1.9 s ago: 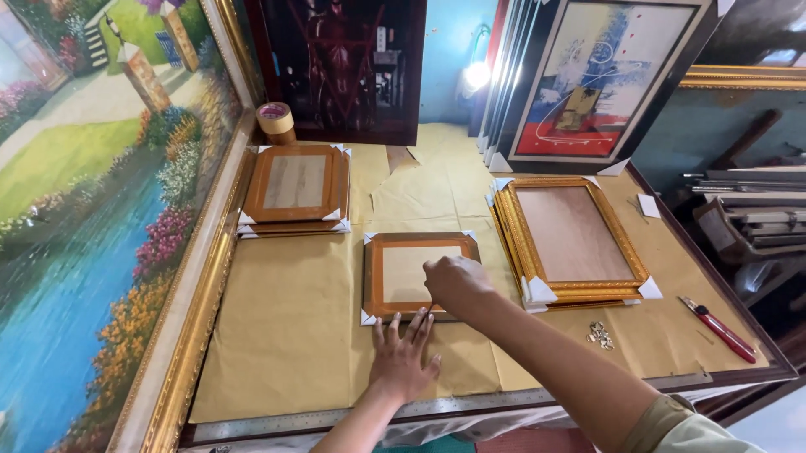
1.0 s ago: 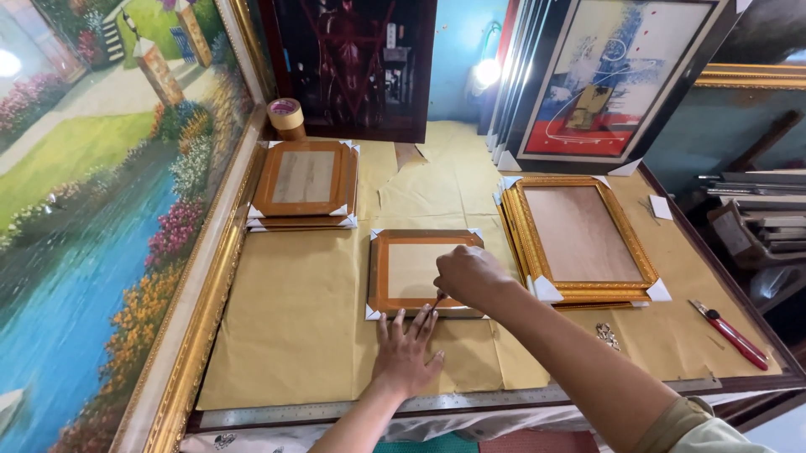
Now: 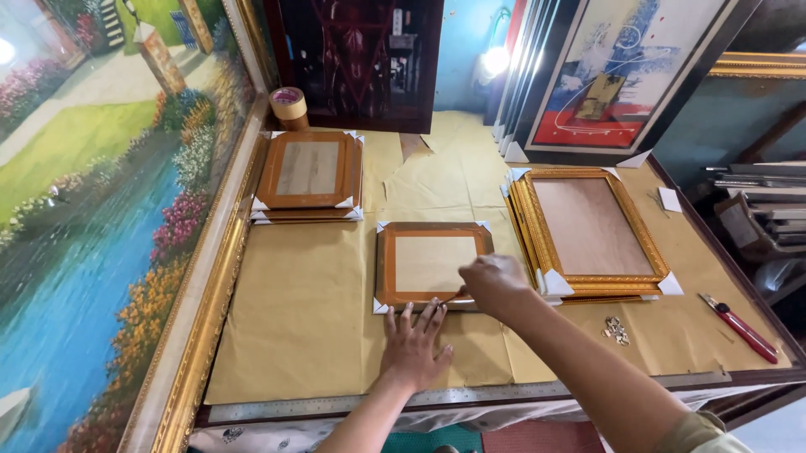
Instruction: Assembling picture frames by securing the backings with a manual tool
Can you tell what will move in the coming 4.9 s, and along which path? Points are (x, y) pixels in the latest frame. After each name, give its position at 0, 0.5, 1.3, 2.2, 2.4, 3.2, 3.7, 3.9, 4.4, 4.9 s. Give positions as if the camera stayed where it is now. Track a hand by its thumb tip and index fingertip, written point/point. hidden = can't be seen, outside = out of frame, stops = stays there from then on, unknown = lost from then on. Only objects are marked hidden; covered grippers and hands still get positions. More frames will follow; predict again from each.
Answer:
red-handled screwdriver: (461, 293) (467, 282) (438, 283) (424, 289) (423, 282) (607, 328) (602, 336) (616, 336) (659, 340) (653, 340)
left hand: (453, 345)/(444, 305) (449, 345)/(445, 306) (444, 339)/(444, 311) (440, 341)/(439, 315) (442, 341)/(442, 312) (442, 321)/(445, 307) (445, 317)/(447, 309) (481, 326)/(479, 312) (630, 338)/(629, 330) (574, 334)/(571, 343)
right hand: (473, 296)/(474, 288) (457, 295)/(467, 309) (440, 298)/(451, 306) (434, 302)/(437, 300) (435, 297)/(436, 300) (596, 342)/(594, 336) (586, 350)/(593, 344) (598, 348)/(603, 343) (641, 347)/(633, 348) (628, 339)/(624, 357)

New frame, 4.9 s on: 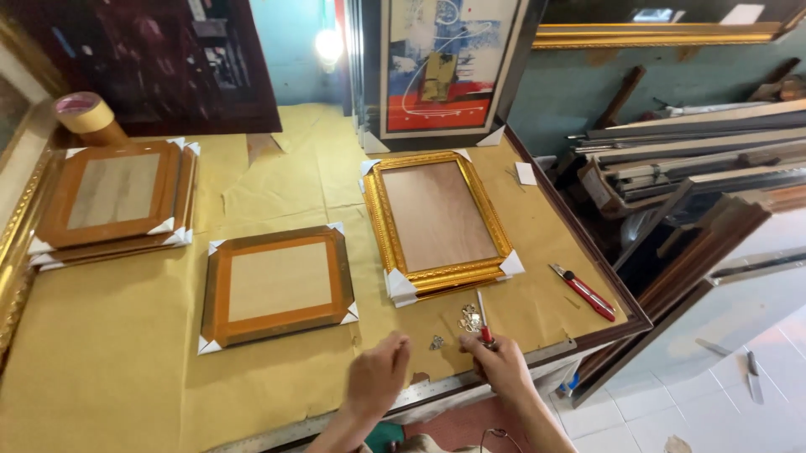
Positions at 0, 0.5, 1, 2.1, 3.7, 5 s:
red-handled screwdriver: (486, 332) (365, 299) (293, 318) (222, 301) (336, 315) (531, 241)
small dark-edged picture frame: (278, 283) (278, 283) (242, 293) (143, 256) (112, 182) (112, 182)
left hand: (408, 342)/(411, 351) (259, 365)/(276, 388) (220, 357)/(244, 373) outside/(14, 308) (128, 359)/(102, 339) (387, 250)/(370, 242)
right hand: (462, 336)/(462, 355) (351, 312)/(350, 314) (270, 327)/(290, 344) (192, 305)/(204, 301) (335, 323)/(340, 309) (513, 250)/(510, 243)

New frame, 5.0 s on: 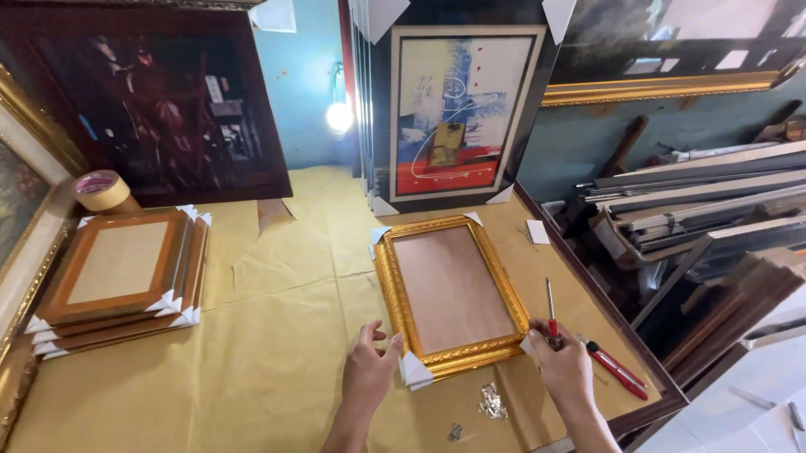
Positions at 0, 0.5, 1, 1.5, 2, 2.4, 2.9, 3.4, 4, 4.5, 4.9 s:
red-handled screwdriver: (553, 325) (549, 312) (494, 305) (313, 367) (302, 402) (347, 378) (331, 388) (298, 431) (301, 436) (288, 421) (284, 422)
gold picture frame with taped backing: (450, 291) (451, 290) (393, 296) (279, 338) (230, 389) (272, 363) stops
left hand: (400, 335)/(381, 323) (415, 339)/(394, 326) (354, 369)/(347, 356) (251, 389)/(284, 377) outside (230, 422)/(212, 405) outside/(286, 446) outside/(284, 447) outside/(290, 446) stops
right hand: (534, 335)/(530, 325) (533, 324)/(530, 319) (475, 311)/(469, 313) (276, 392)/(316, 355) (277, 424)/(285, 411) (332, 400)/(346, 388) (343, 423)/(339, 382) (303, 444)/(308, 396) (304, 441)/(301, 398) (282, 428)/(281, 389) (275, 428)/(274, 392)

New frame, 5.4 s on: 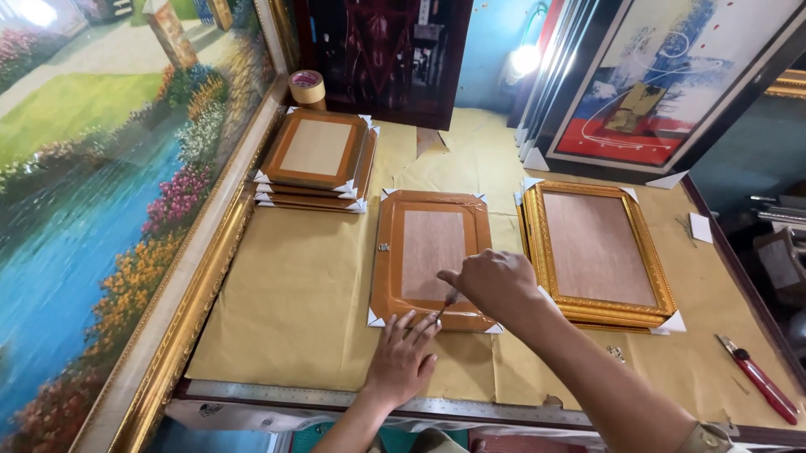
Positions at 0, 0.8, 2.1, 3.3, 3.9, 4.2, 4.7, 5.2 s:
red-handled screwdriver: (451, 298) (442, 307) (434, 300) (449, 296) (449, 302) (448, 298) (437, 304) (436, 306)
right hand: (440, 278)/(483, 293) (444, 314)/(454, 306) (435, 300)/(437, 298) (433, 272)/(476, 271) (462, 300)/(460, 312) (436, 284)/(468, 242) (438, 305)/(442, 300) (414, 296)/(434, 297)

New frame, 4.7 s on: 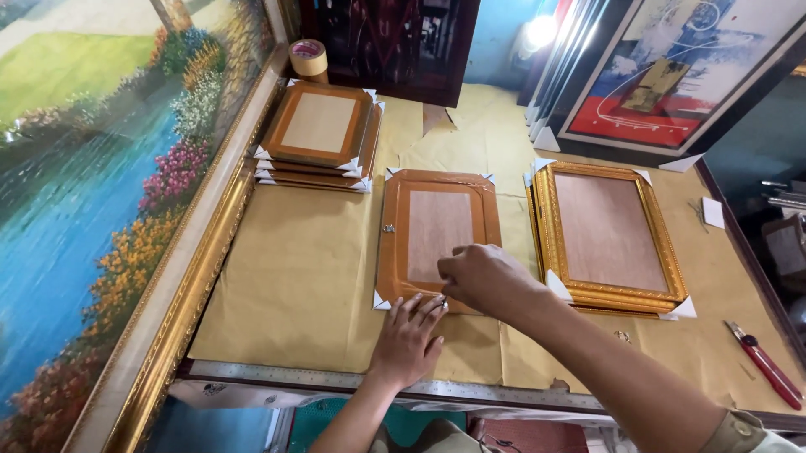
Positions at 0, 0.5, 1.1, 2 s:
left hand: (444, 338)/(445, 306) (444, 338)/(446, 306) (256, 313)/(221, 303) (435, 325)/(440, 305)
right hand: (447, 288)/(451, 283) (424, 278)/(444, 279) (437, 269)/(446, 271) (445, 264)/(475, 266)

